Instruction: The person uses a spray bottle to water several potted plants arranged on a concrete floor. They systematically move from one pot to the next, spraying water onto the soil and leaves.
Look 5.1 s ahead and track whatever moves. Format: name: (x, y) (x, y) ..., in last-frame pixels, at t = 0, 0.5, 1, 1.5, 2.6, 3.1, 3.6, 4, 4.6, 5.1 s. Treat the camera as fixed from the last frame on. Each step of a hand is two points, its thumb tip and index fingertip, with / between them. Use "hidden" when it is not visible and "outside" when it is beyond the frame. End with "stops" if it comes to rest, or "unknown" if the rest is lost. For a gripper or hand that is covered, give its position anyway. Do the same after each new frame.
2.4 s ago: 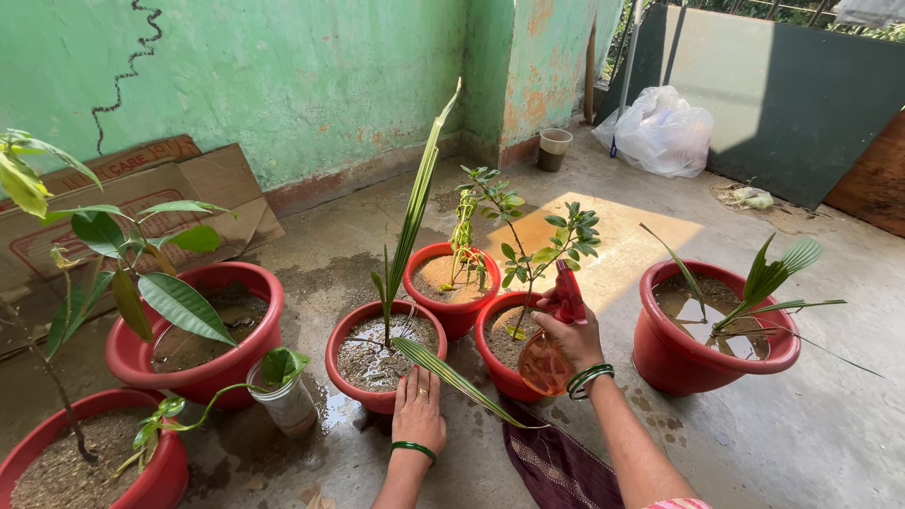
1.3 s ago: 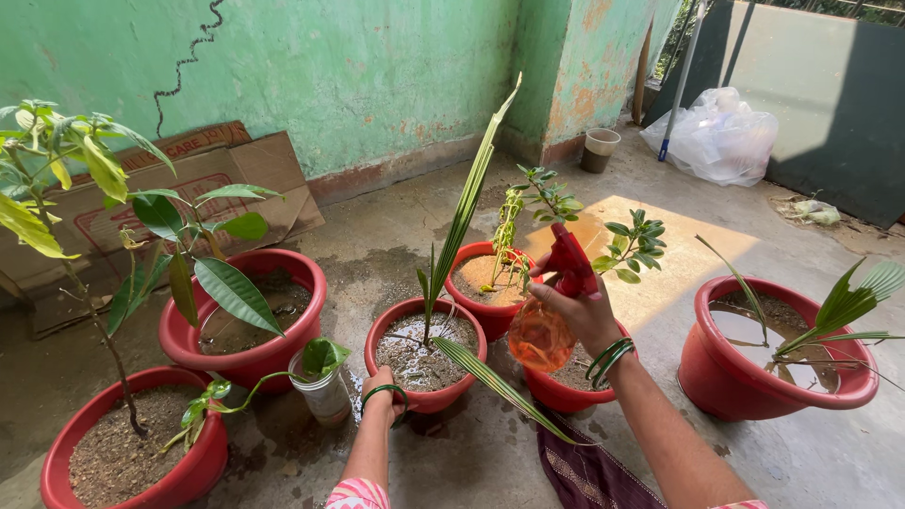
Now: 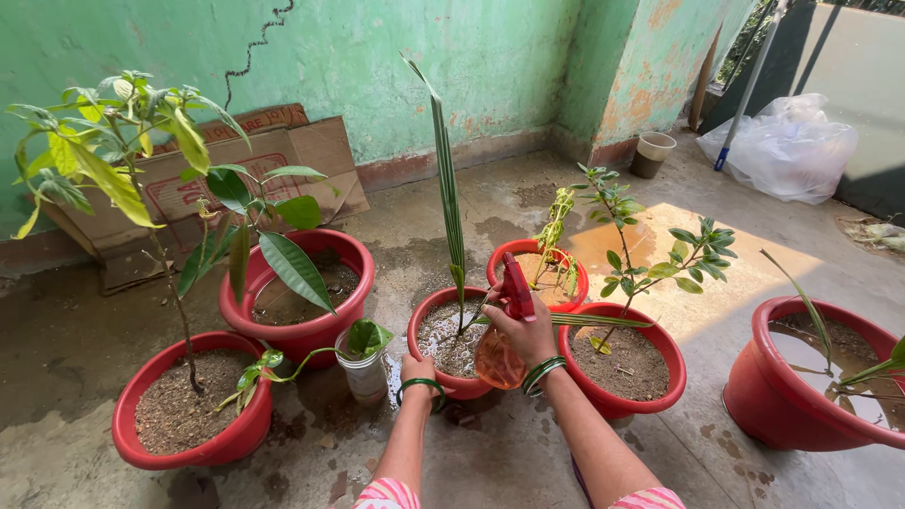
left hand: (429, 357)/(422, 358) (435, 363)/(417, 365) (442, 373)/(424, 344) stops
right hand: (487, 309)/(496, 294) (479, 311)/(488, 292) (477, 310)/(484, 297) (474, 312)/(483, 298) (474, 315)/(481, 301) (473, 313)/(479, 298) stops

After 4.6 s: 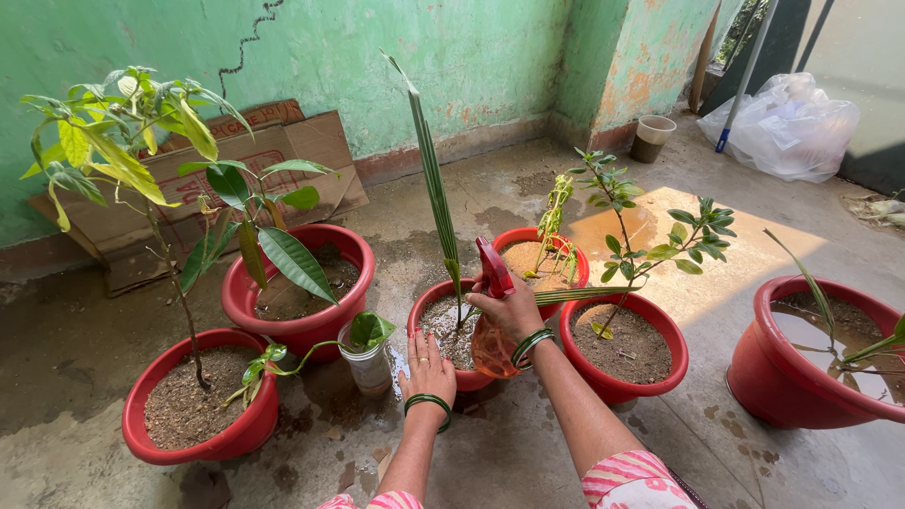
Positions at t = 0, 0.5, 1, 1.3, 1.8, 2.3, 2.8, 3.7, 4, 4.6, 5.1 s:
left hand: (444, 360)/(428, 336) (442, 361)/(425, 336) (440, 346)/(417, 322) (439, 319)/(412, 301) (447, 312)/(419, 297) (449, 310)/(423, 294) (460, 329)/(433, 302) (459, 338)/(431, 310) (462, 339)/(434, 310) (453, 367)/(431, 334) (454, 386)/(436, 351)

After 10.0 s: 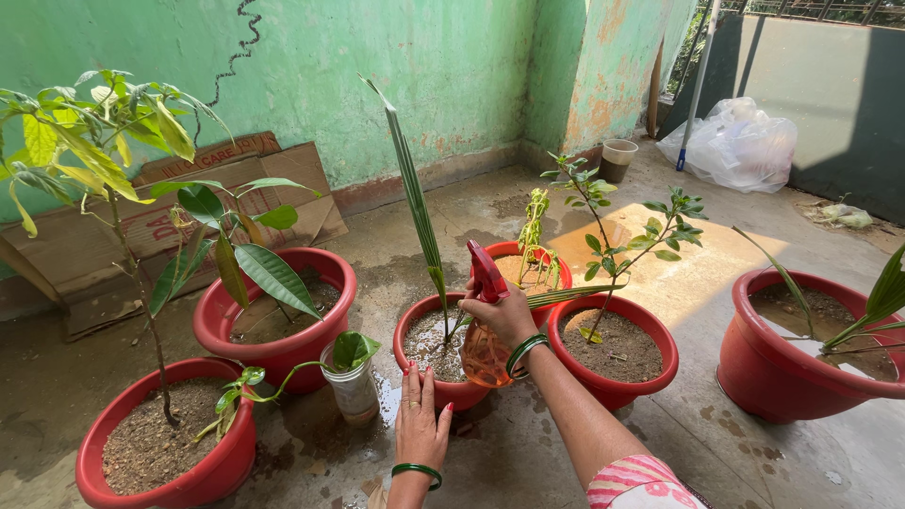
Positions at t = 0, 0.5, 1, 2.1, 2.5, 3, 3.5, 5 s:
orange spray bottle with red trigger: (486, 332) (487, 332) (479, 336) (424, 341) (415, 339) stops
left hand: (449, 405)/(425, 368) (450, 406)/(424, 369) (462, 385)/(434, 345) (435, 324)/(412, 281) (433, 317)/(409, 286) (429, 320)/(413, 295) (423, 318)/(408, 290) (422, 316)/(408, 291)
right hand: (463, 304)/(469, 290) (462, 304)/(469, 282) (453, 309)/(466, 281) (458, 316)/(466, 287) (457, 352)/(457, 331) (447, 359)/(444, 343) (451, 363)/(450, 340) (477, 325)/(476, 347)

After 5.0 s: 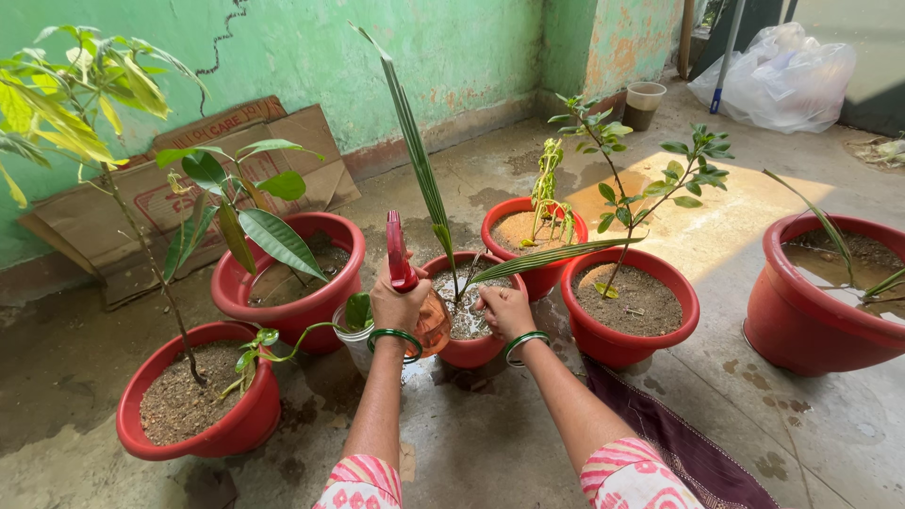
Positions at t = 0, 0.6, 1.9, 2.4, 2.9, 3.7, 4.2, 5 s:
right hand: (483, 287)/(483, 308) (472, 296)/(474, 316) stops

